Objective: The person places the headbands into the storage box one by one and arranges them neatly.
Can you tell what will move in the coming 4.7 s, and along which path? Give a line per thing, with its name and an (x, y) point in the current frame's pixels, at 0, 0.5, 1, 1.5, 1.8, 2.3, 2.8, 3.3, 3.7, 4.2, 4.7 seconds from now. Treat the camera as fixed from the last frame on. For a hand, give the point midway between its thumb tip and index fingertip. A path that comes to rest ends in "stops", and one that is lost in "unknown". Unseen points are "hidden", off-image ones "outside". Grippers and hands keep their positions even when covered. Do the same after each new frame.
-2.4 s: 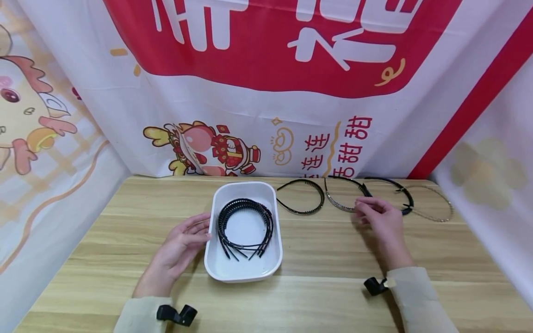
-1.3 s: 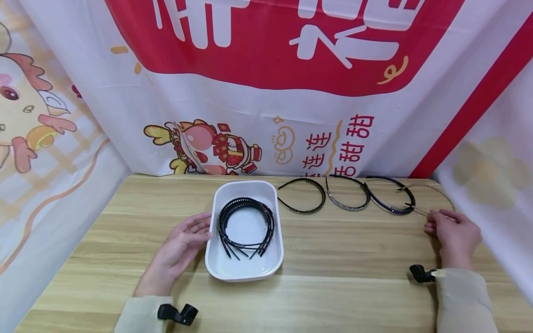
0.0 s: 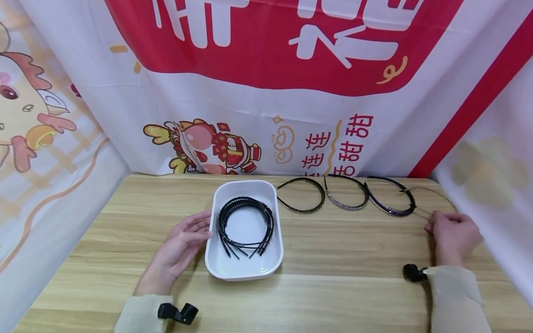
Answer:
thin pale beaded headband: (434, 204) (437, 204) (442, 201) (439, 194) (431, 189) (417, 184) (402, 182) (384, 181) (369, 186) (344, 189) (324, 196)
right hand: (431, 215) (447, 214) (449, 214) (445, 210) (438, 205) (428, 200) (414, 196) (397, 193) (383, 193) (358, 195) (340, 202)

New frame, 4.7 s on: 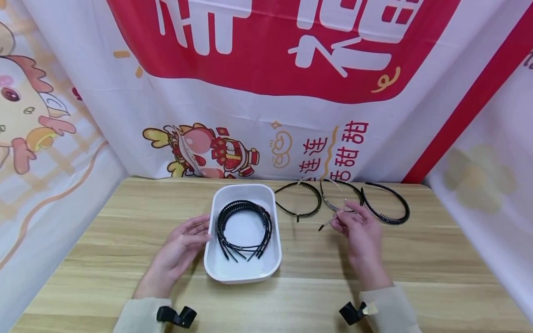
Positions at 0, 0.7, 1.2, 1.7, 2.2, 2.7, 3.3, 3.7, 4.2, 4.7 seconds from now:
thin pale beaded headband: (321, 200) (271, 215) (249, 218) (245, 223) (242, 223) stops
right hand: (336, 206) (291, 206) (269, 205) (263, 206) (260, 210) (259, 210) stops

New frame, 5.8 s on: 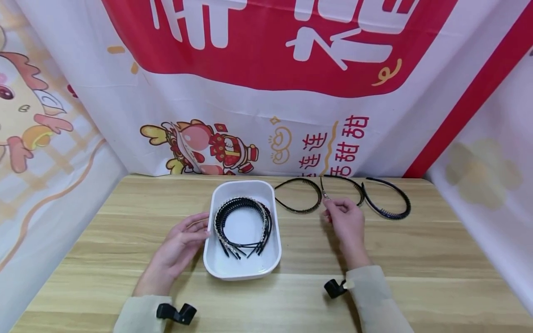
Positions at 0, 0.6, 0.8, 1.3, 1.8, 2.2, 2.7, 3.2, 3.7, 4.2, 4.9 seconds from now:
dark blue beaded headband: (386, 198) (386, 198) (386, 198) (387, 197) (389, 197) (387, 194) (365, 194) (350, 191) (331, 196) (318, 199) (299, 207)
right hand: (321, 201) (368, 206) (372, 207) (375, 208) (380, 208) (382, 212) (375, 205) (361, 200) (342, 201) (331, 203) (314, 207)

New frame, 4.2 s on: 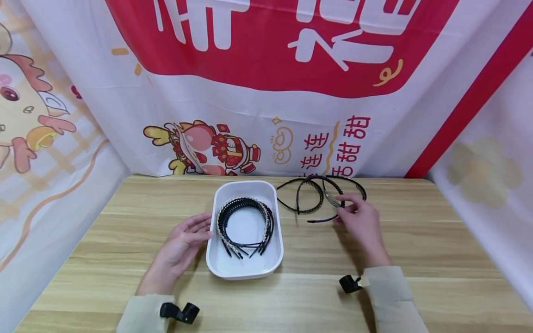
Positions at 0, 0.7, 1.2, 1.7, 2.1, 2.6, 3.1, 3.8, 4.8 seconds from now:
dark blue beaded headband: (321, 199) (301, 207) (281, 215) (268, 231) (267, 230) (263, 226) (255, 220) (249, 219) (244, 221)
right hand: (333, 203) (316, 207) (295, 210) (283, 220) (284, 215) (279, 206) (272, 202) (263, 198) (255, 200)

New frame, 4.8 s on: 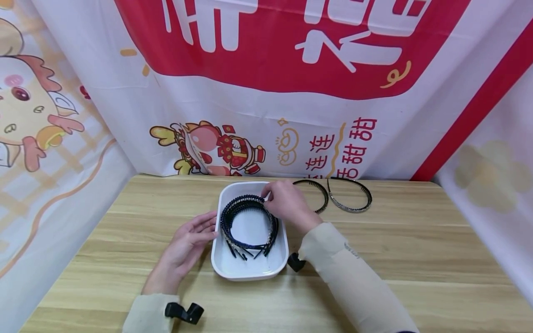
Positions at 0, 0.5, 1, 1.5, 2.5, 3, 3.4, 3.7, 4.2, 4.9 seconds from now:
right hand: (260, 201) (259, 202) (262, 197) (278, 194) (324, 202) (332, 203) (335, 205) (337, 206) (348, 207) (363, 209)

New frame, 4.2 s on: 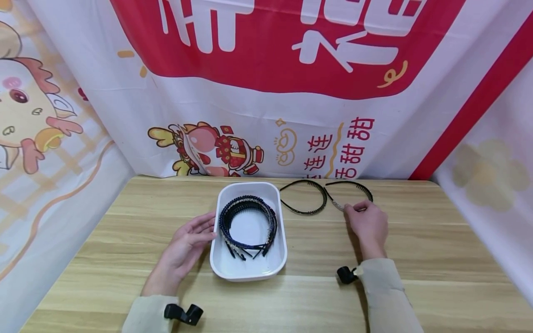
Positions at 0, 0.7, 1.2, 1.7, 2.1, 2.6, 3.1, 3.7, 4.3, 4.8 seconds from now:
black toothed headband with silver decoration: (350, 197) (354, 199) (355, 200) (358, 197) (354, 193) (347, 197) (332, 203) (328, 203) (304, 196) (263, 206)
right hand: (346, 207) (362, 209) (366, 208) (371, 206) (368, 202) (360, 206) (348, 210) (344, 210) (320, 199) (281, 197)

